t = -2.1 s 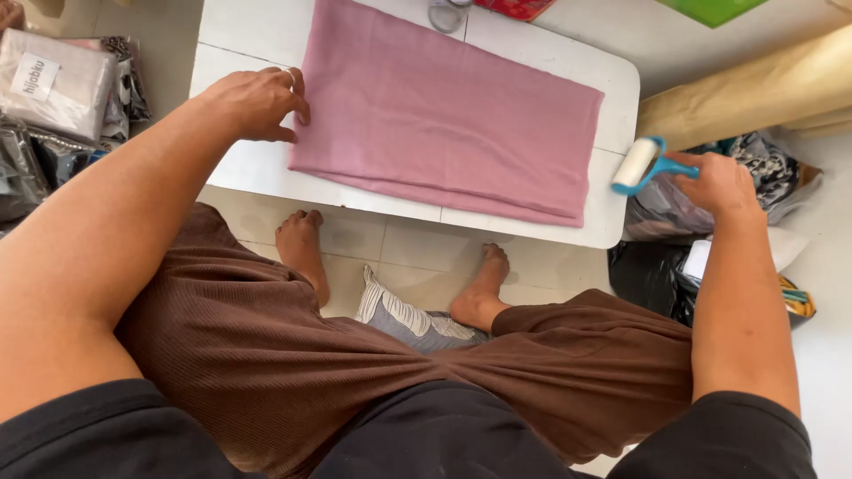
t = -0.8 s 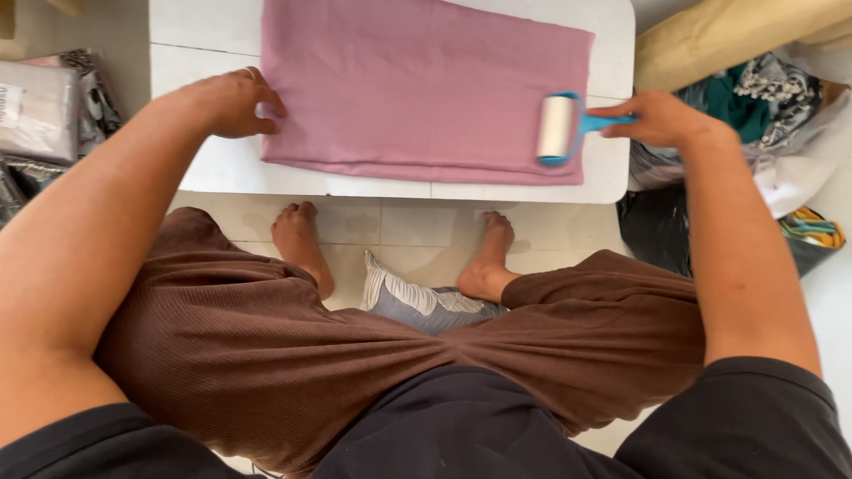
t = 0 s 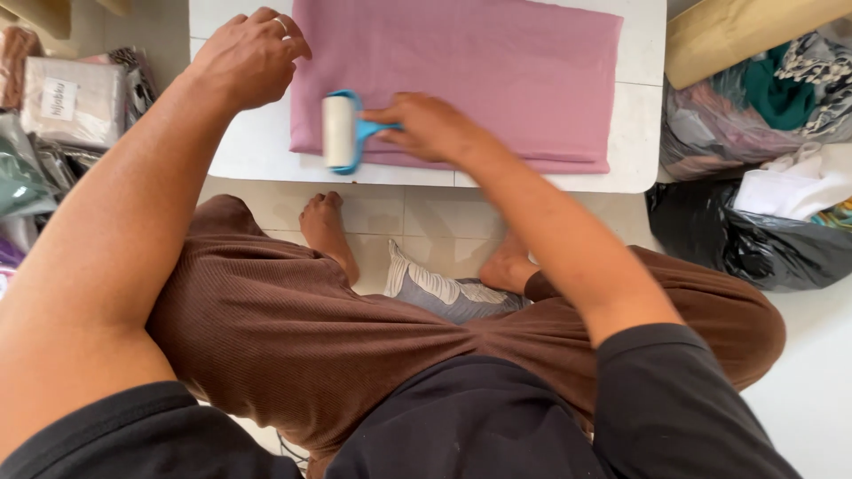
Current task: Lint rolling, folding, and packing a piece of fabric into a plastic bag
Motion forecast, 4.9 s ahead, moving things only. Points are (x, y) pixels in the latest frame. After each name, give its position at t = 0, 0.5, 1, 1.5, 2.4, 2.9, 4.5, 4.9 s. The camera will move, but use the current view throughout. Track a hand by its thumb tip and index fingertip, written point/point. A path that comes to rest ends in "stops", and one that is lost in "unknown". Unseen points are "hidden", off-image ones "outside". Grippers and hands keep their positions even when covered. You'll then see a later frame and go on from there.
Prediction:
pink fabric: (455, 82) (455, 82) (455, 82) (455, 82) (465, 90) (464, 131) (465, 102) (466, 103)
blue lint roller: (350, 130) (454, 134) outside hidden hidden hidden hidden hidden
left hand: (294, 61)/(307, 55) (293, 138)/(309, 94) (299, 117)/(305, 74) (298, 48)/(311, 18) outside (299, 111)/(303, 112) (345, 55)/(349, 37) (360, 129)/(372, 61)
right hand: (377, 137)/(357, 117) (494, 144)/(475, 123) (847, 9)/outside outside (617, 25)/(628, 17) (621, 155)/(615, 145) (602, 67)/(595, 19) (550, 137)/(555, 63)

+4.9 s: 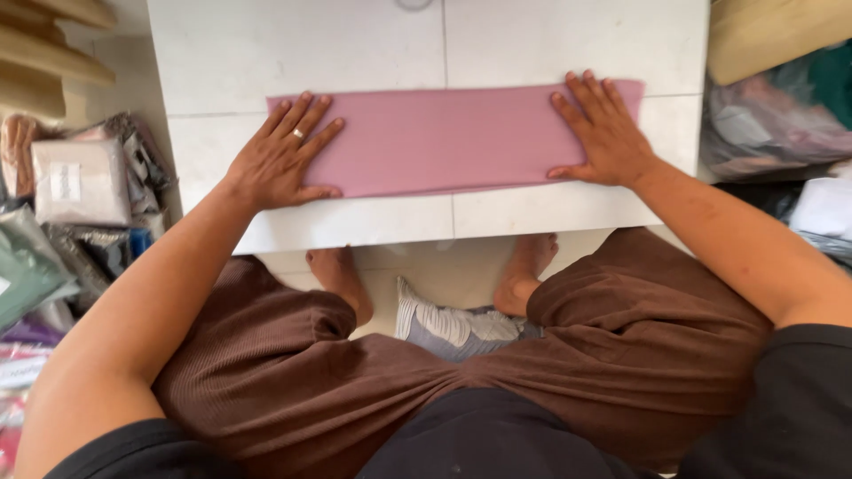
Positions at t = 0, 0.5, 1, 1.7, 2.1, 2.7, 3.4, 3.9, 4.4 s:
blue lint roller: hidden hidden outside (633, 125) (600, 105) (610, 125) (363, 154) (292, 157) (286, 162)
left hand: (337, 194)/(342, 118) (325, 175)/(328, 103) (302, 159)/(299, 135) (296, 183)/(308, 105) (308, 169)/(315, 115) (285, 185)/(289, 123) (230, 130)/(241, 123) (228, 133)/(236, 112) (237, 131)/(245, 110)

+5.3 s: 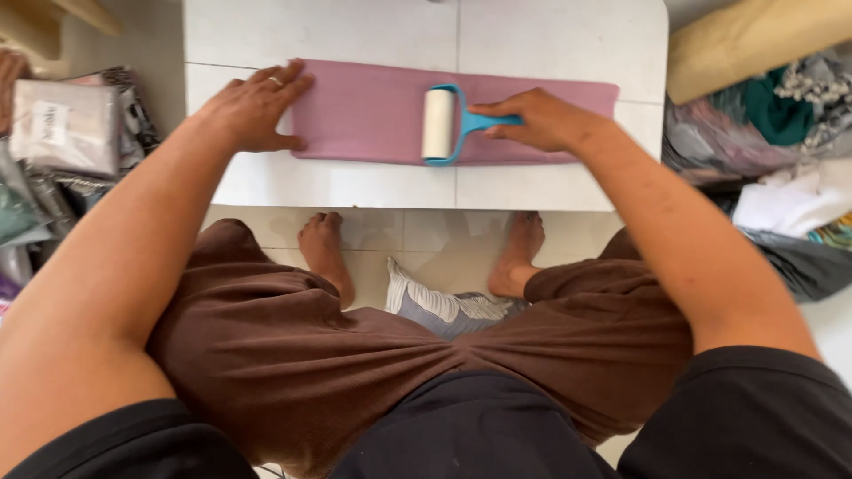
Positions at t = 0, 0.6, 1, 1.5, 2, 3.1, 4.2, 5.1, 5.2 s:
blue lint roller: (450, 124) (637, 128) (448, 88) (485, 91) (640, 118) hidden hidden hidden hidden
left hand: (301, 148)/(311, 72) (314, 137)/(310, 58) (332, 156)/(334, 74) (328, 154)/(332, 71) (322, 142)/(330, 65) (324, 96)/(337, 63) (266, 144)/(298, 128) (299, 83)/(300, 79) (297, 85)/(301, 79)
right hand: (490, 135)/(469, 108) (664, 126)/(655, 105) (476, 96)/(455, 70) (525, 96)/(496, 70) (680, 126)/(669, 101) (582, 25)/outside (591, 155)/(572, 145) (580, 102)/(580, 92) (581, 102)/(584, 90)

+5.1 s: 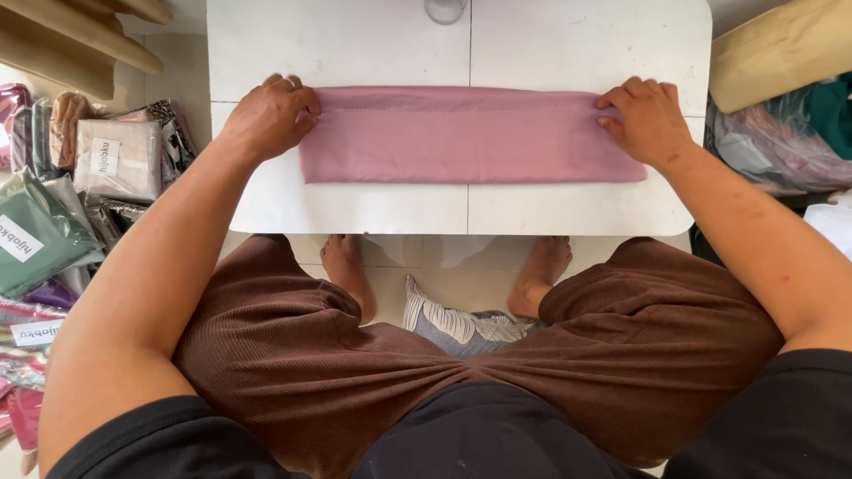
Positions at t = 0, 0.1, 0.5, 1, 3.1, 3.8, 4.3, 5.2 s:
blue lint roller: hidden hidden hidden hidden hidden (685, 136) (547, 139) (329, 133)
left hand: (310, 117)/(312, 112) (308, 119)/(312, 113) (304, 103)/(305, 98) (304, 91)/(302, 94) (338, 158)/(342, 118) (337, 155)/(342, 113) (330, 154)/(331, 117) (298, 128)/(307, 88)
right hand: (603, 119)/(603, 108) (603, 118)/(608, 105) (610, 108)/(613, 107) (616, 106)/(616, 95) (825, 10)/(797, 15) (719, 143)/(705, 116) (586, 141)/(571, 124) (353, 133)/(341, 111)

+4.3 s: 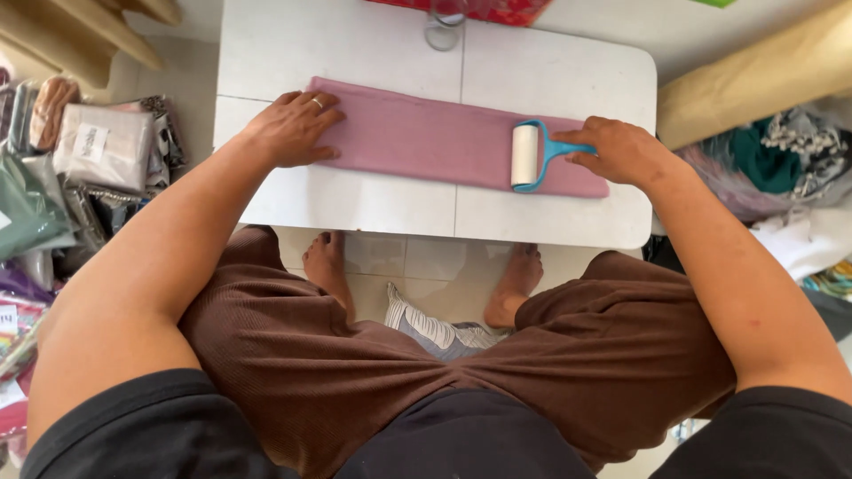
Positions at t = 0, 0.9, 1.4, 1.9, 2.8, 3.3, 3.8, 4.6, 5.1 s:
pink fabric: (458, 142) (458, 142) (458, 142) (458, 142) (458, 142) (458, 142) (475, 146) (579, 174) (505, 171)
blue lint roller: (535, 153) (342, 127) (340, 126) (571, 154) hidden hidden hidden hidden hidden
left hand: (334, 153)/(338, 119) (307, 125)/(319, 90) (324, 142)/(332, 97) (326, 155)/(335, 104) (335, 158)/(346, 111) (385, 163)/(400, 96) (473, 157)/(472, 106) (565, 122)/(564, 123) (464, 145)/(461, 133)
right hand: (570, 155)/(557, 141) (366, 127)/(354, 110) (373, 135)/(354, 109) (607, 162)/(589, 140) unknown

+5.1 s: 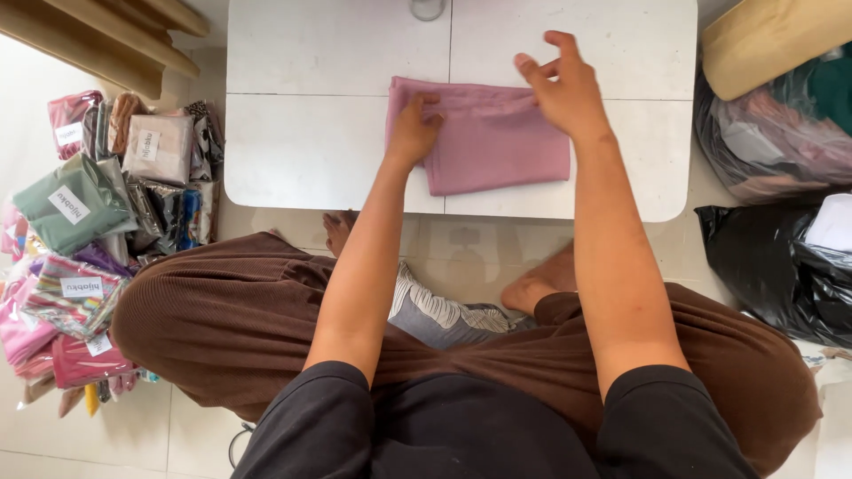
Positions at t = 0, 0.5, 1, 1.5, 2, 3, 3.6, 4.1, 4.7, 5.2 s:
pink fabric: (482, 138) (468, 129) (471, 122) (462, 118) stops
blue lint roller: hidden hidden hidden hidden hidden outside (489, 109) (539, 113) (418, 103) (414, 102)
left hand: (436, 114)/(436, 103) (400, 79)/(402, 62) (472, 146)/(468, 97) (457, 137)/(447, 85) (452, 144)/(442, 89) (380, 150)/(404, 111) (83, 383)/(377, 430) (347, 350)/(408, 292) (391, 144)/(402, 104) (390, 141)/(400, 107)
right hand: (518, 60)/(542, 41) (538, 82)/(556, 59) (505, 163)/(544, 118) (524, 155)/(538, 130) (483, 139)/(509, 96) outside (516, 119)/(511, 93) (573, 122)/(576, 100) (440, 114)/(447, 94) (435, 113)/(442, 97)

